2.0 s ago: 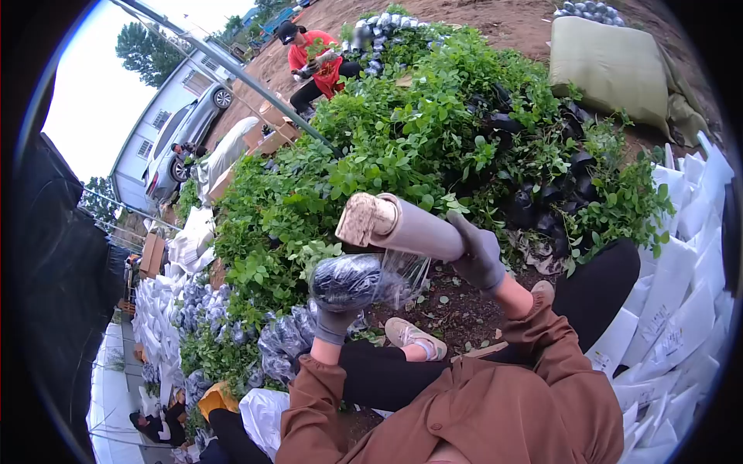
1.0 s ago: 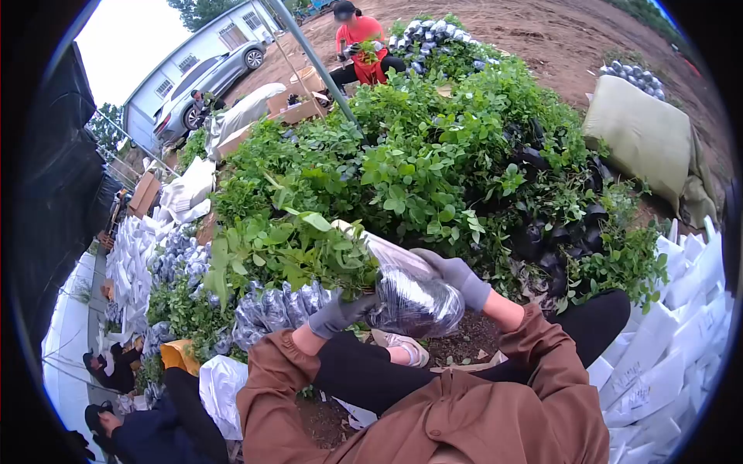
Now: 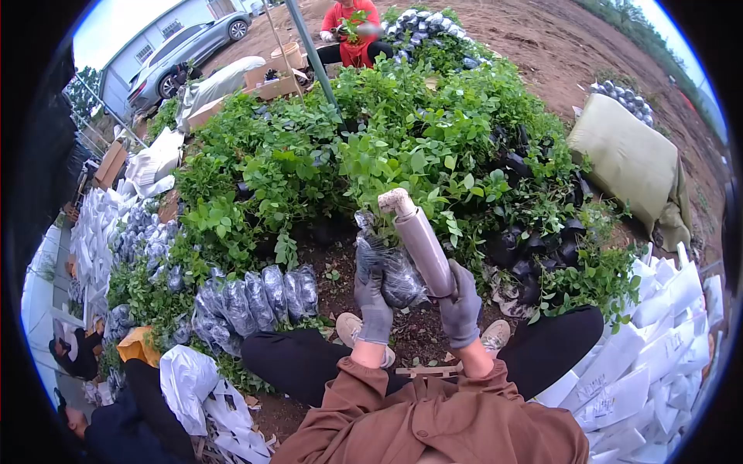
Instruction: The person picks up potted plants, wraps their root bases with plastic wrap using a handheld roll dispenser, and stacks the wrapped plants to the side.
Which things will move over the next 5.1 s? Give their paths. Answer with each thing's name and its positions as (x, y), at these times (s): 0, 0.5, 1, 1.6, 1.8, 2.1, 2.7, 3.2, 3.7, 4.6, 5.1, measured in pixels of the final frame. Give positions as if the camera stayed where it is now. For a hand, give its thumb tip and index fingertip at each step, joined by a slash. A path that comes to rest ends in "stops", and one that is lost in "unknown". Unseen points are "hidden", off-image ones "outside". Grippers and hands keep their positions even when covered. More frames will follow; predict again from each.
plastic wrap roll dispenser: (423, 246) (416, 216) (423, 232) (377, 251) (382, 242) (380, 233) (376, 214) (408, 238) (429, 229) (402, 264) (444, 283)
leafy plant bunch in black pots: (395, 274) (420, 311) (401, 293) (424, 315) (412, 305) (395, 257) (397, 284) (399, 307) (416, 327) (199, 299) hidden
left hand: (372, 267)/(372, 253) (387, 287)/(431, 286) (400, 266)/(389, 250) (398, 285)/(426, 276) (412, 274)/(418, 267) (406, 267)/(374, 247) (374, 262)/(388, 256) (390, 280)/(386, 267) (414, 308)/(412, 280) (175, 317)/(185, 303) (440, 310)/(434, 312)
right hand: (441, 288)/(452, 263) (436, 286)/(447, 262) (440, 278)/(452, 247) (414, 288)/(418, 265) (413, 288)/(412, 276) (416, 273)/(423, 246) (417, 274)/(426, 243) (407, 267)/(436, 240) (434, 259)/(436, 254) (408, 280)/(409, 289) (455, 304)/(456, 296)

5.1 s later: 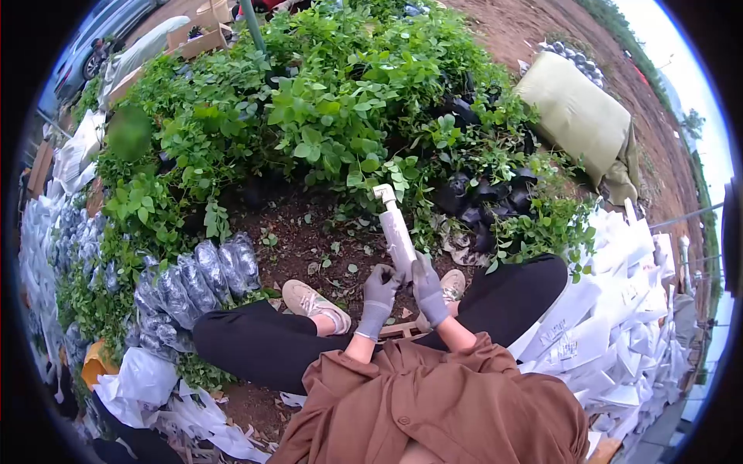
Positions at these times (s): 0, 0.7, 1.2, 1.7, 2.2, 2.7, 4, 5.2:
plastic wrap roll dispenser: (397, 238) (417, 259) (415, 284) (428, 268) (421, 274) (421, 274) hidden (362, 239)
leafy plant bunch in black pots: hidden (430, 201) (411, 206) (386, 215) (335, 239) (342, 242) (343, 264) (344, 252)
left hand: (399, 270)/(392, 272) (408, 253)/(410, 257) (408, 200)/(395, 198) (392, 209)/(390, 211) (334, 232)/(331, 234) (368, 274)/(360, 272) (341, 258)/(330, 244) (347, 243)/(339, 235)
right hand: (416, 262)/(414, 252) (427, 283)/(439, 271) (431, 308)/(439, 294) (438, 274)/(445, 256) (399, 234)/(392, 221) (418, 214)/(416, 216) (383, 245)/(390, 235) (381, 272)/(385, 249)

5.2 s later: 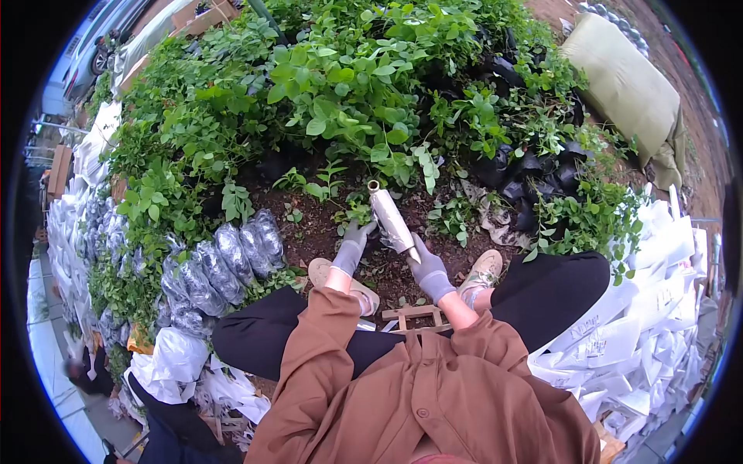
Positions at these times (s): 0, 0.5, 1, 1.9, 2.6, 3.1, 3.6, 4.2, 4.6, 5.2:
plastic wrap roll dispenser: (391, 218) (402, 212) (394, 225) (371, 235) (348, 266) (365, 207) (376, 337) (441, 237) (473, 182) (435, 202)
leafy plant bunch in black pots: (371, 232) (385, 234) (372, 235) (384, 217) (349, 231) (388, 271) (360, 198) (414, 280) (424, 212) (396, 259)
left hand: (375, 223)/(367, 212) (379, 223)/(372, 215) (377, 228)/(368, 223) (345, 209)/(361, 180) (311, 236)/(323, 205) (382, 283)/(390, 243) (307, 189)/(331, 177) (394, 264)/(408, 243) (368, 180)/(369, 152) (376, 251)/(361, 215)
right hand: (410, 259)/(416, 232) (423, 255)/(431, 229) (410, 264)/(416, 240) (411, 252)/(403, 223) (409, 291)/(397, 261) (418, 277)/(419, 261) (480, 353)/(462, 357) (437, 297)/(441, 244) (498, 255)/(511, 219) (476, 280)/(507, 252)

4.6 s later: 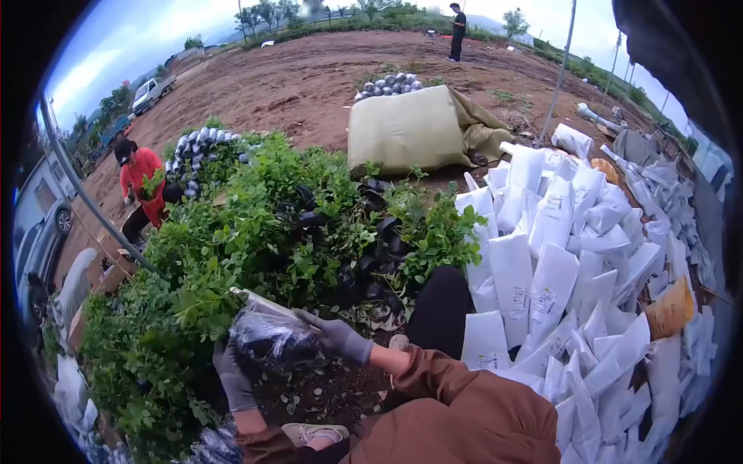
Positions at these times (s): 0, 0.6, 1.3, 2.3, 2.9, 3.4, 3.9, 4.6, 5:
plastic wrap roll dispenser: (273, 309) (276, 321) (237, 325) (255, 330) (272, 323) (265, 350) (264, 345) (252, 310) (302, 329)
leafy plant bunch in black pots: (276, 341) (288, 361) (303, 371) (305, 375) (301, 375) (288, 389) (300, 386) (298, 371) outside
left hand: (235, 340)/(229, 327) (248, 366)/(240, 357) (262, 374)/(243, 371) (267, 364)/(249, 370) (249, 373)/(258, 362) (242, 383)/(249, 363) (266, 368)/(251, 359) (258, 397)/(237, 383) outside
right hand: (311, 332)/(300, 310) (296, 349)/(278, 323) (282, 359)/(272, 339) (290, 360)/(284, 345) (288, 354)/(288, 351) (287, 370)/(283, 347) (290, 369)/(285, 340) (274, 347)/(275, 338) (299, 360)/(307, 355)

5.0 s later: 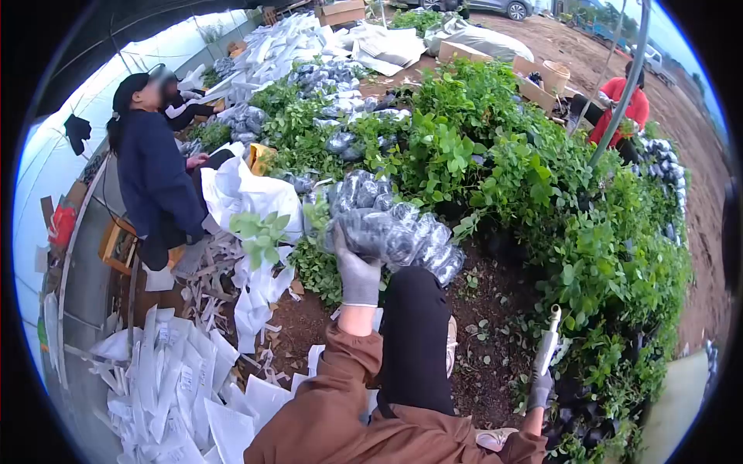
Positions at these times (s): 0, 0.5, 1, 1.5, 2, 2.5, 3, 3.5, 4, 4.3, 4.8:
plastic wrap roll dispenser: (547, 346) (531, 381) (521, 395) (473, 409) stops
leafy plant bunch in black pots: (374, 235) (376, 204) (376, 204) hidden hidden hidden hidden hidden hidden hidden hidden
seedling with brown root ball: hidden hidden hidden (571, 391) (559, 392) (525, 368) (500, 374) (481, 367) (480, 347) stops
left hand: (336, 226)/(347, 216) (533, 348)/(532, 345) (542, 401)/(541, 401) (502, 411)/(497, 408) (510, 399)/(507, 400) (523, 363)/(521, 356) (497, 366)/(497, 361) (491, 368)/(491, 363) (489, 355)/(485, 350) (490, 355)/(487, 349) (487, 361)/(488, 349)
right hand: (535, 362)/(535, 367) (540, 402)/(528, 399) (531, 420)/(542, 423) (570, 391)/(574, 386) (563, 401)/(569, 391) (522, 378)/(536, 363) (505, 374)/(511, 372) (504, 360)/(516, 357) (506, 358)/(511, 355) (502, 368)/(508, 367) (519, 380)/(521, 376)

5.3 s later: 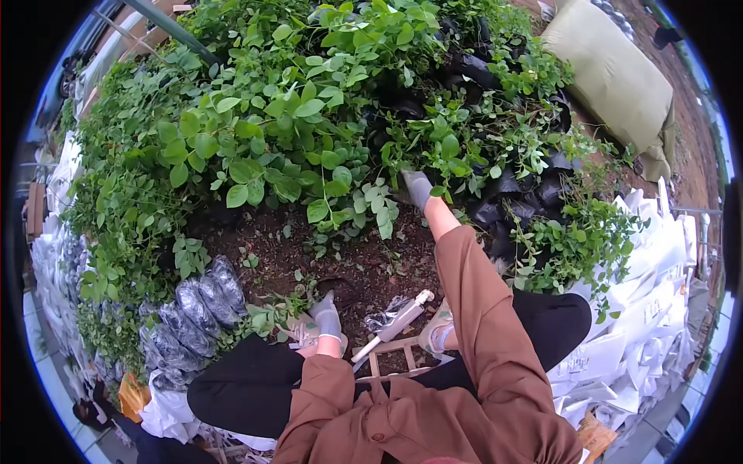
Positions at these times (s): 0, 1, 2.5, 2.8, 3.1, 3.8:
plastic wrap roll dispenser: (402, 319) (402, 319) (413, 305) (403, 313) (376, 337) (376, 337)
seedling with brown root ball: (319, 296) (327, 292) (316, 283) (301, 290) (292, 299) (267, 298)
seedling in black pot: (403, 186) (359, 281) (329, 289) (329, 289) (322, 292) (332, 277)
left hand: (331, 290)/(314, 288) (350, 298)/(334, 279) (331, 286)/(323, 286) (318, 292)/(311, 277) (308, 302)/(300, 287) (277, 284)/(278, 287)
right hand: (395, 177)/(398, 181) (367, 274)/(370, 273) (375, 315)/(375, 320) (359, 306)/(369, 301) (332, 290)/(337, 271) (342, 273)/(335, 265)

